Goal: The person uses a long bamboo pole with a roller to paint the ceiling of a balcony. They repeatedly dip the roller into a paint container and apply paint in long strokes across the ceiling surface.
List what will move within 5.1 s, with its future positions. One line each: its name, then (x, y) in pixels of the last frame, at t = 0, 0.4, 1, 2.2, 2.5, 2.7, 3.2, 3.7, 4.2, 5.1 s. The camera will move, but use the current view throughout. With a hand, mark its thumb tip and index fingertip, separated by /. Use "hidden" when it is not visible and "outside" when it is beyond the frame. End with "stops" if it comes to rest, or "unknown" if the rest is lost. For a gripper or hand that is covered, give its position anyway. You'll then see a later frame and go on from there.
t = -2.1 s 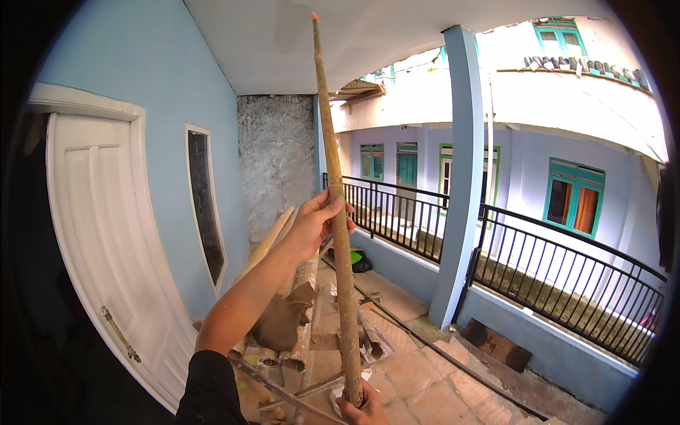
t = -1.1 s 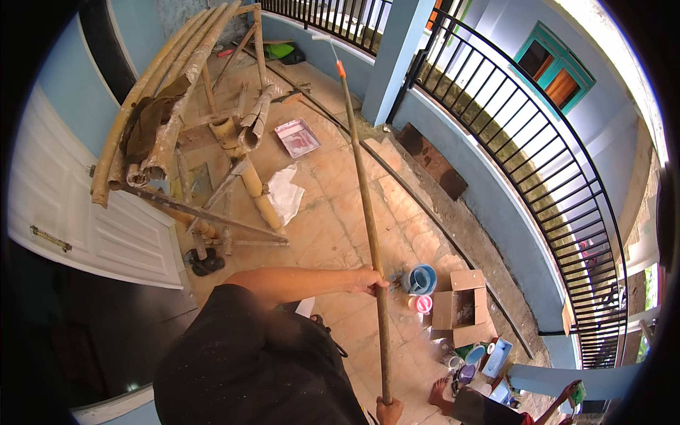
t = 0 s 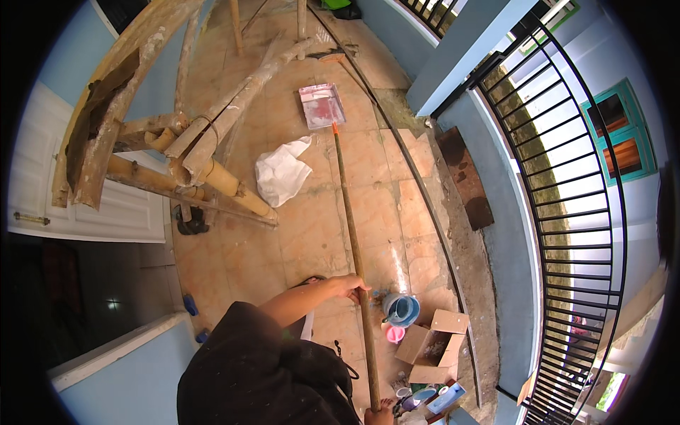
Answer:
long bamboo pole with paint roller: (352, 232) (360, 252) (365, 299) (365, 284) (368, 302) (363, 283) (360, 273) (346, 285) (348, 302) hidden
left hand: (369, 288)/(368, 292) (377, 294)/(376, 299) (383, 348)/(383, 351) (386, 319)/(383, 321) (388, 335)/(385, 339) (380, 311)/(379, 317) (376, 315)/(374, 319) (358, 333)/(355, 333) (335, 399)/(333, 390) unknown
right hand: (367, 411)/(379, 409) (381, 415)/(384, 417) outside outside outside outside outside outside outside (75, 330)/(84, 334)

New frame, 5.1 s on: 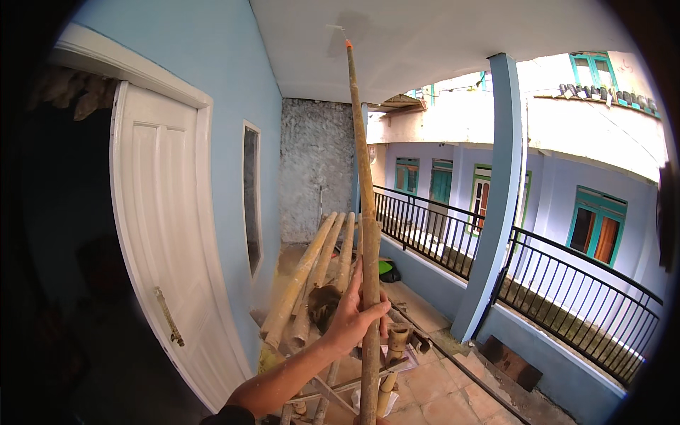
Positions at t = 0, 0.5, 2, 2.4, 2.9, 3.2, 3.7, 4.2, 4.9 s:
long bamboo pole with paint roller: (365, 186) (338, 169) (330, 171) (328, 181) (294, 155) (295, 137) (298, 144) (314, 187) (310, 169)
left hand: (389, 305)/(362, 257) (359, 230)/(336, 196) (348, 215)/(331, 187) (346, 243)/(329, 204) (309, 182)/(303, 155) (310, 153)/(309, 136) (315, 166)/(312, 147) (325, 256)/(316, 214) (322, 206)/(318, 174)
right hand: (344, 422)/outside (319, 357)/(327, 365) (316, 325)/(322, 330) (312, 378)/(319, 383) (272, 287)/(279, 294) (279, 227)/(285, 231) (287, 251)/(292, 254) (292, 382)/(298, 386) (282, 322)/(290, 328)

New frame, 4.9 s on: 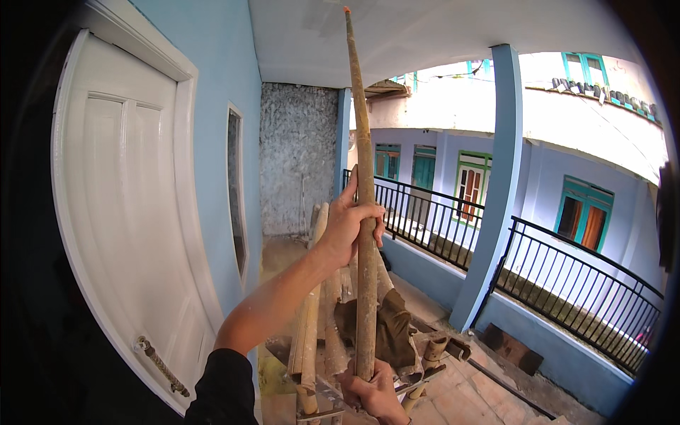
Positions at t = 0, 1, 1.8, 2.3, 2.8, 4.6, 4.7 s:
long bamboo pole with paint roller: (364, 159) (411, 181) (348, 130) (372, 143) (504, 327) (515, 422) (513, 420)
left hand: (382, 213)/(363, 166) (434, 258)/(407, 197) (360, 151)/(358, 136) (385, 162)/(384, 154) (527, 377)/(524, 371) outside outside
right hand: (340, 376)/(351, 381) (387, 409)/(396, 412) (338, 266)/(345, 270) (372, 292)/(378, 295) outside unknown

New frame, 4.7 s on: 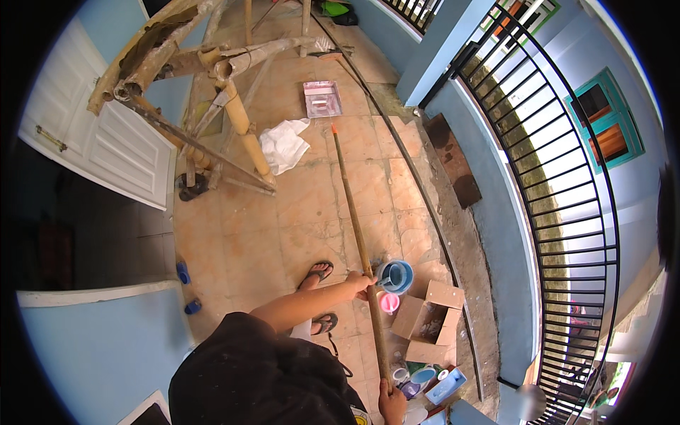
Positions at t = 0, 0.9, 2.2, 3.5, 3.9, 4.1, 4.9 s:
long bamboo pole with paint roller: (358, 234) (361, 201) (374, 237) (373, 201) (382, 246) (384, 255) (371, 255)
left hand: (376, 281)/(372, 285) (379, 239)/(375, 245) (399, 290)/(395, 295) (398, 244)/(394, 251) (408, 297)/(404, 302) (407, 301)/(404, 306) (383, 321)/(379, 317)
right hand: (382, 385)/(385, 394) (392, 334)/(395, 349) (409, 391)/(411, 393) (419, 345)/(419, 362) (423, 400)/(422, 390) (422, 404)/(424, 400) (373, 365)/(379, 371)

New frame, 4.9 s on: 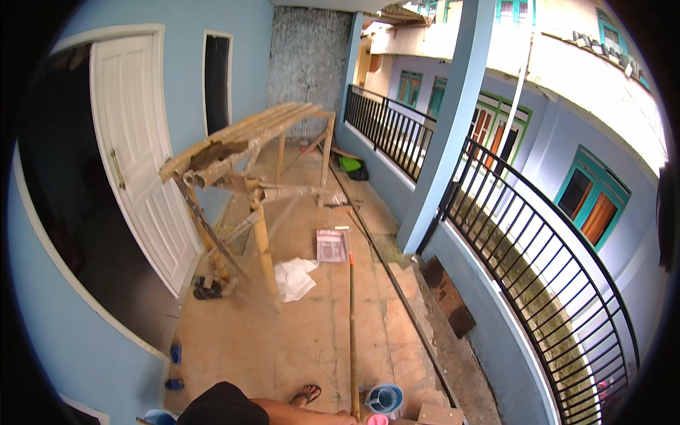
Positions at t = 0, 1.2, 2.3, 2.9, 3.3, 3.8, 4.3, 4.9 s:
long bamboo pole with paint roller: (354, 361) (160, 107) (166, 58) (199, 36) (186, 52) (163, 67) (170, 54) (193, 38)
left hand: (362, 422)/(359, 420) (152, 269)/(151, 275) (149, 162)/(145, 162) (181, 103)/(179, 102) (169, 143)/(168, 141) (146, 178)/(144, 179) (155, 151)/(153, 148) (177, 109)/(175, 107)
right hand: outside (140, 160)/(141, 170) (170, 64)/(169, 71) (207, 38)/(208, 39) (187, 62)/(189, 61) (158, 88)/(160, 87) (174, 65)/(176, 64) (201, 42)/(202, 43)

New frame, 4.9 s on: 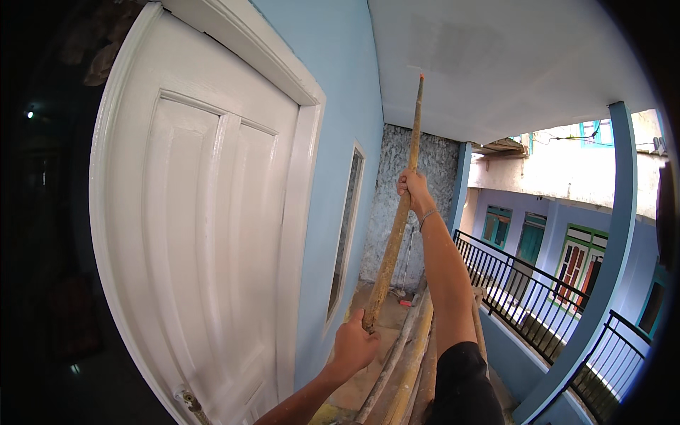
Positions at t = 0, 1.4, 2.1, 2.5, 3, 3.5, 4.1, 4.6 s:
long bamboo pole with paint roller: (412, 165) (386, 182) (376, 187) (389, 260) (440, 305) (442, 290) (447, 213) (428, 174)
left hand: (373, 336)/(364, 326) (323, 399)/(313, 386) (324, 379)/(315, 369) outside outside outside outside/(374, 414) (384, 333)/(382, 324)
right hand: (402, 174)/(404, 177) (373, 198)/(378, 202) (364, 204)/(369, 205) (356, 319)/(365, 315) (397, 375)/(407, 371) (408, 355)/(415, 357) (430, 230)/(435, 233) (417, 181)/(420, 183)

